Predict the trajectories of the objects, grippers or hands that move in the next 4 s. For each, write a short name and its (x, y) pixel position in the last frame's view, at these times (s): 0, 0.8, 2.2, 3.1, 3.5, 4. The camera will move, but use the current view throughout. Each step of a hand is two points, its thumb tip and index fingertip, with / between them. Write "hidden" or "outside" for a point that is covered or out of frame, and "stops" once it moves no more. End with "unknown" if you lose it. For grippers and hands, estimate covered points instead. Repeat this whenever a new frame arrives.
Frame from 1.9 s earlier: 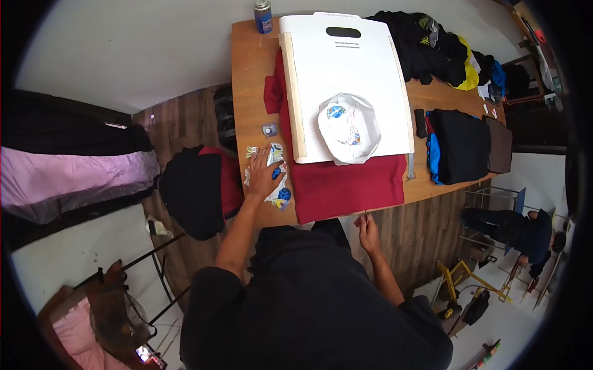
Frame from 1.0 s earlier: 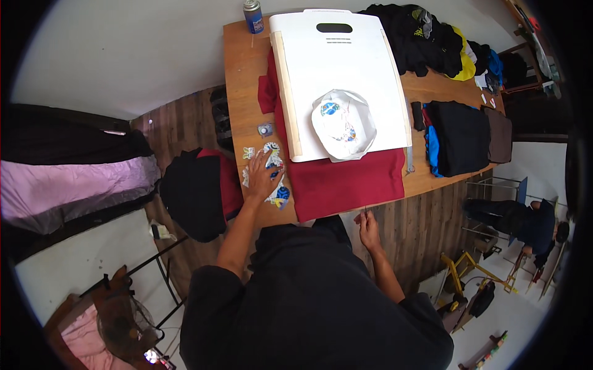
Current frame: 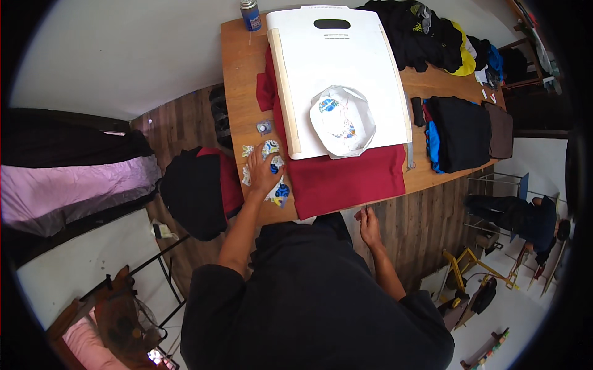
red and white flag patch: hidden hidden (300, 123) (332, 132) (329, 132) (315, 138)
small thread snips: (367, 212) (368, 211) (379, 150) (361, 127) (349, 139) (346, 135)
left hand: (278, 162)/(274, 152) (273, 152)/(271, 143) (295, 123)/(286, 114) (327, 138)/(320, 126) (324, 138)/(316, 124) (308, 136)/(301, 121)
right hand: (360, 209)/(359, 215) (360, 210)/(359, 215) (368, 147)/(365, 153) (346, 126)/(342, 126) (351, 137)/(337, 141) (341, 136)/(341, 123)

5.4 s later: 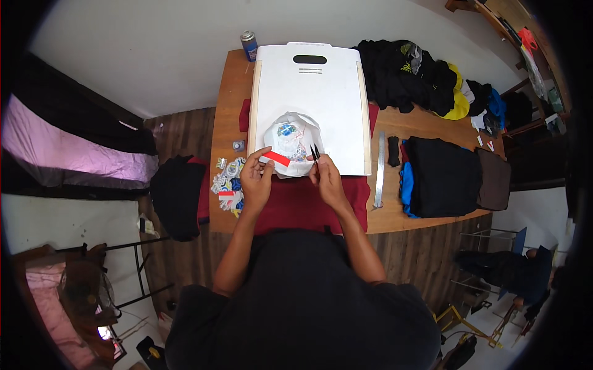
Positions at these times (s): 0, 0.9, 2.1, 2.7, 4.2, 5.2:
red and white flag patch: (274, 161) (276, 159) hidden (293, 160) stops
right hand: (316, 157)/(306, 157) (317, 155)/(308, 159) (311, 168)/(298, 174) unknown

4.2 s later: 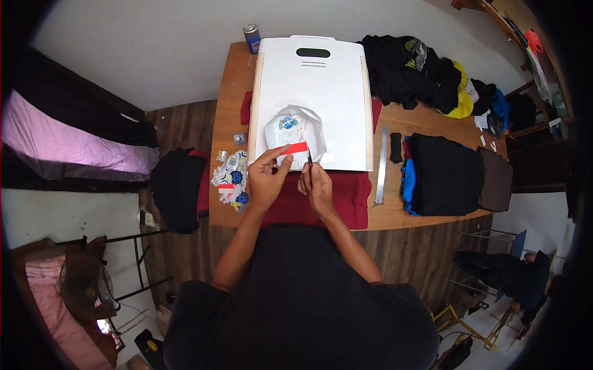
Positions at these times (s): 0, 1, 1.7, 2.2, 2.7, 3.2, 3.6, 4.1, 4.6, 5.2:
small thread snips: hidden hidden (308, 160) (308, 161) (308, 161) (308, 160) (318, 154) (310, 155) (300, 162) (300, 162)

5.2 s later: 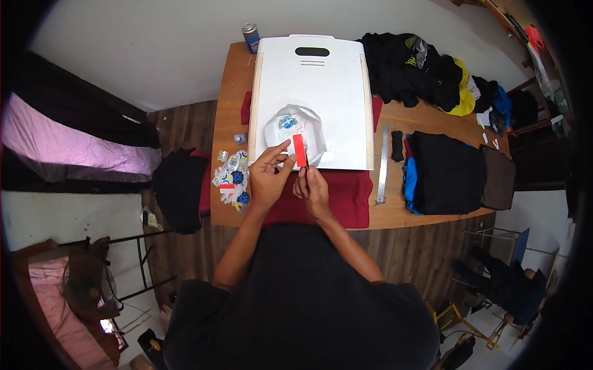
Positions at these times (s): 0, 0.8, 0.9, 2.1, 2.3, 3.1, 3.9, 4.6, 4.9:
left hand: (292, 155)/(287, 136) (291, 159)/(285, 138) (292, 159)/(285, 138) (291, 162)/(284, 141) (290, 162)/(283, 141) stops
right hand: (309, 166)/(296, 175) (309, 168)/(297, 176) (309, 168)/(297, 176) (306, 169)/(296, 177) (305, 170)/(294, 177) (304, 166)/(294, 175) (302, 164)/(292, 173) (304, 162)/(292, 170) (305, 159)/(293, 163)

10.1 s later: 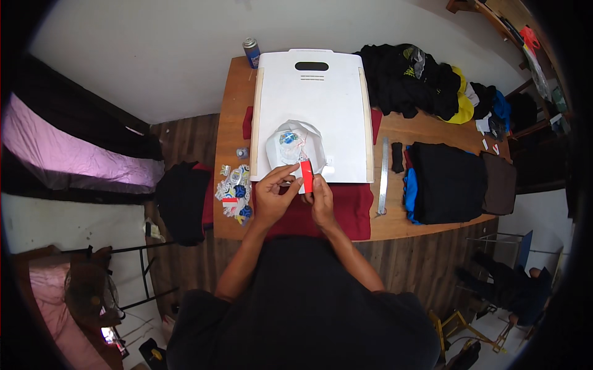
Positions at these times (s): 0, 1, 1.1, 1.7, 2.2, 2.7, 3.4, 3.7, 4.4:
small thread snips: (313, 179) (320, 168) (317, 168) (310, 174) stops
right hand: (315, 175)/(301, 184) (313, 168)/(306, 172) (319, 170)/(306, 176) (313, 179)/(301, 189) stops

